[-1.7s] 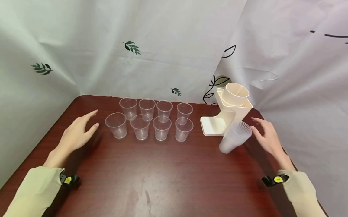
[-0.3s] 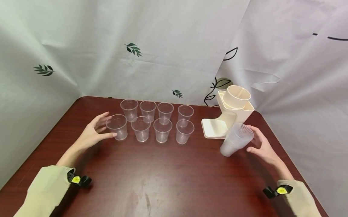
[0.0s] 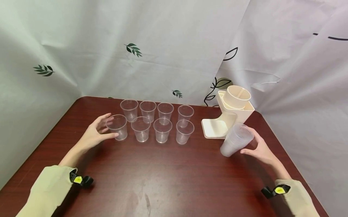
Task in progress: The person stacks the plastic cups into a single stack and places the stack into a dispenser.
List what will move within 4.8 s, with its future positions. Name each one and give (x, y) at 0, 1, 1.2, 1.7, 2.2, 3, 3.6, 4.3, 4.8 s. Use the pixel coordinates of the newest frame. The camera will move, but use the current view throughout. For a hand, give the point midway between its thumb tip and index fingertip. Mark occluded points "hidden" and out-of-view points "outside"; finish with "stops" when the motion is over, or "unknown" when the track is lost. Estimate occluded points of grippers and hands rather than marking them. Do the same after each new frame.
clear plastic cup: (118, 127) (118, 127) (118, 127) (118, 126) (117, 123) (118, 116) (123, 113) (136, 110) (149, 109)
left hand: (109, 124) (113, 125) (112, 125) (112, 124) (111, 120) (112, 111) (118, 108) (132, 106) (144, 105)

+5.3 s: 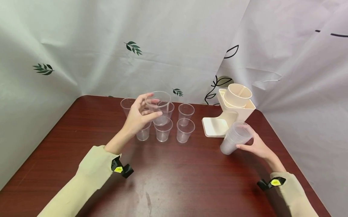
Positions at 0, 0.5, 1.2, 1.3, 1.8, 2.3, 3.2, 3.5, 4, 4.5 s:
clear plastic cup: (159, 108) (170, 110) (186, 113) (188, 114) (196, 115) (204, 116) (219, 114) (224, 115) (233, 114) (243, 115)
left hand: (154, 103) (165, 106) (182, 109) (184, 110) (194, 112) (201, 112) (216, 109) (220, 109) (229, 109) (239, 109)

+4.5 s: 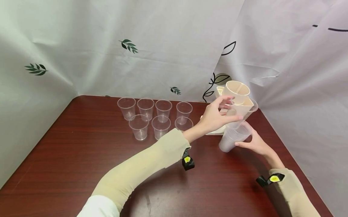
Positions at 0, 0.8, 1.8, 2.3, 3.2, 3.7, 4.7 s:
clear plastic cup: (241, 113) (249, 112) (248, 119) (246, 121) (244, 124) (241, 127) (239, 131)
left hand: (237, 107) (246, 108) (245, 113) (245, 115) (243, 119) (240, 121) (239, 124)

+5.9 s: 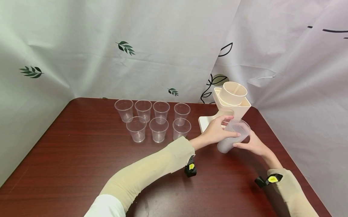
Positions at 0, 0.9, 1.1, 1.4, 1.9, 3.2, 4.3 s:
left hand: (236, 126) (227, 122) (222, 119) (213, 114) (197, 105) (145, 92) (115, 95)

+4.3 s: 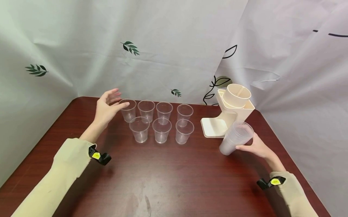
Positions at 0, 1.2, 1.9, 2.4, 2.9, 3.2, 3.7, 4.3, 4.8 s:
left hand: (119, 95) (120, 105) (123, 107) (124, 108) (124, 109) (124, 109) (123, 110) (122, 108) (121, 104)

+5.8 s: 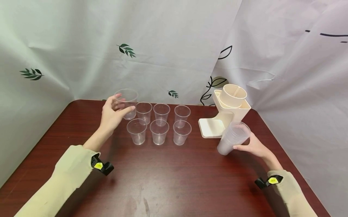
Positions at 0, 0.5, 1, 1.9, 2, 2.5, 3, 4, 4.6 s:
clear plastic cup: (127, 104) (134, 102) (142, 102) (161, 103) (163, 103) (170, 104) (179, 105) (196, 109) (205, 111)
left hand: (123, 100) (130, 98) (138, 98) (159, 99) (160, 99) (168, 100) (177, 101) (194, 106) (204, 107)

